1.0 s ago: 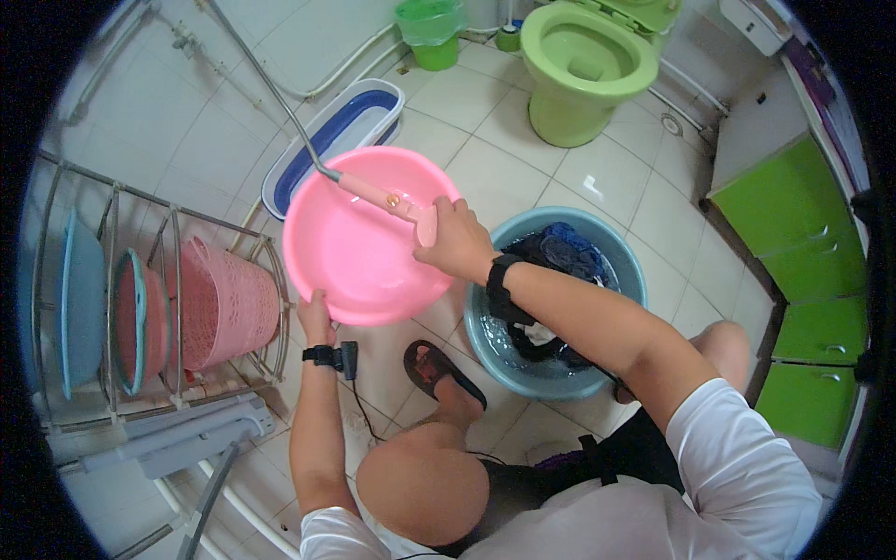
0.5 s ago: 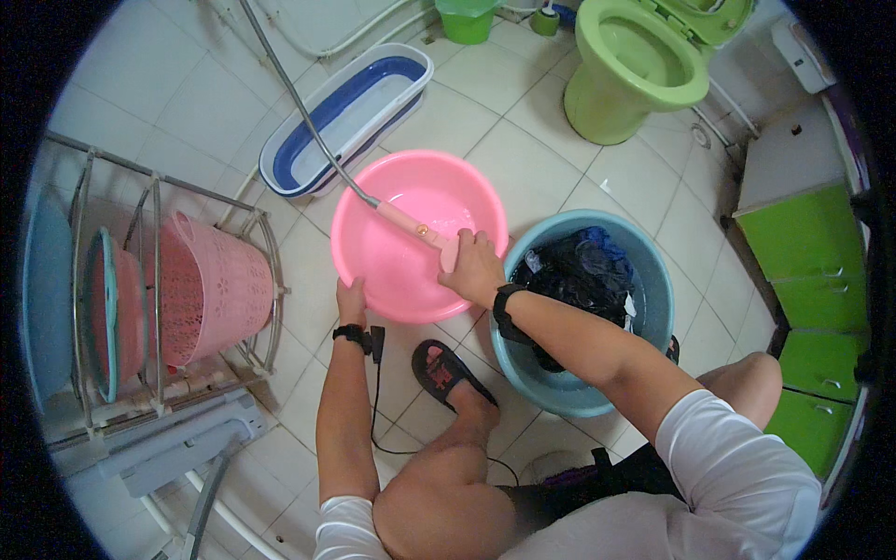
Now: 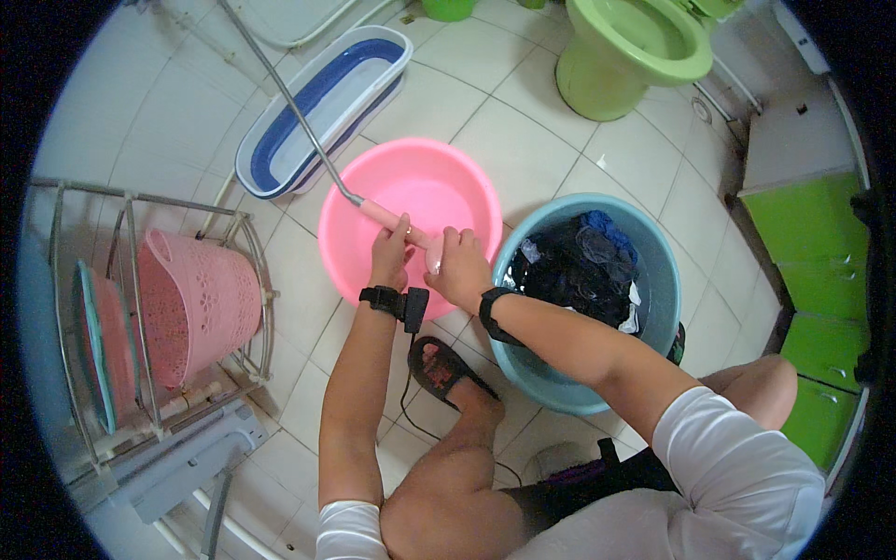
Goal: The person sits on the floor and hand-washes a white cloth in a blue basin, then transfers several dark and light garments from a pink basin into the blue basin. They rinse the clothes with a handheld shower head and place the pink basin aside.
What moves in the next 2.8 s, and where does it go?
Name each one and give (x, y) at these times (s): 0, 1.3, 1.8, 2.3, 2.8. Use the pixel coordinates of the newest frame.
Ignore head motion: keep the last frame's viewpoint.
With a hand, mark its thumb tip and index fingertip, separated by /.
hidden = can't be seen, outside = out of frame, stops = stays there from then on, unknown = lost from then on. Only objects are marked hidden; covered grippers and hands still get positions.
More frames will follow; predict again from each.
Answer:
pink handheld shower head: (412, 235) (426, 236) (424, 234) (424, 234) (441, 236)
left hand: (400, 217)/(406, 224) (422, 214)/(415, 220) (411, 212)/(410, 221) (406, 212)/(402, 222) (363, 217)/(354, 208)
right hand: (433, 275)/(451, 234) (738, 275)/(753, 223) (739, 279)/(756, 226) (728, 300)/(741, 296) (851, 342)/(869, 284)

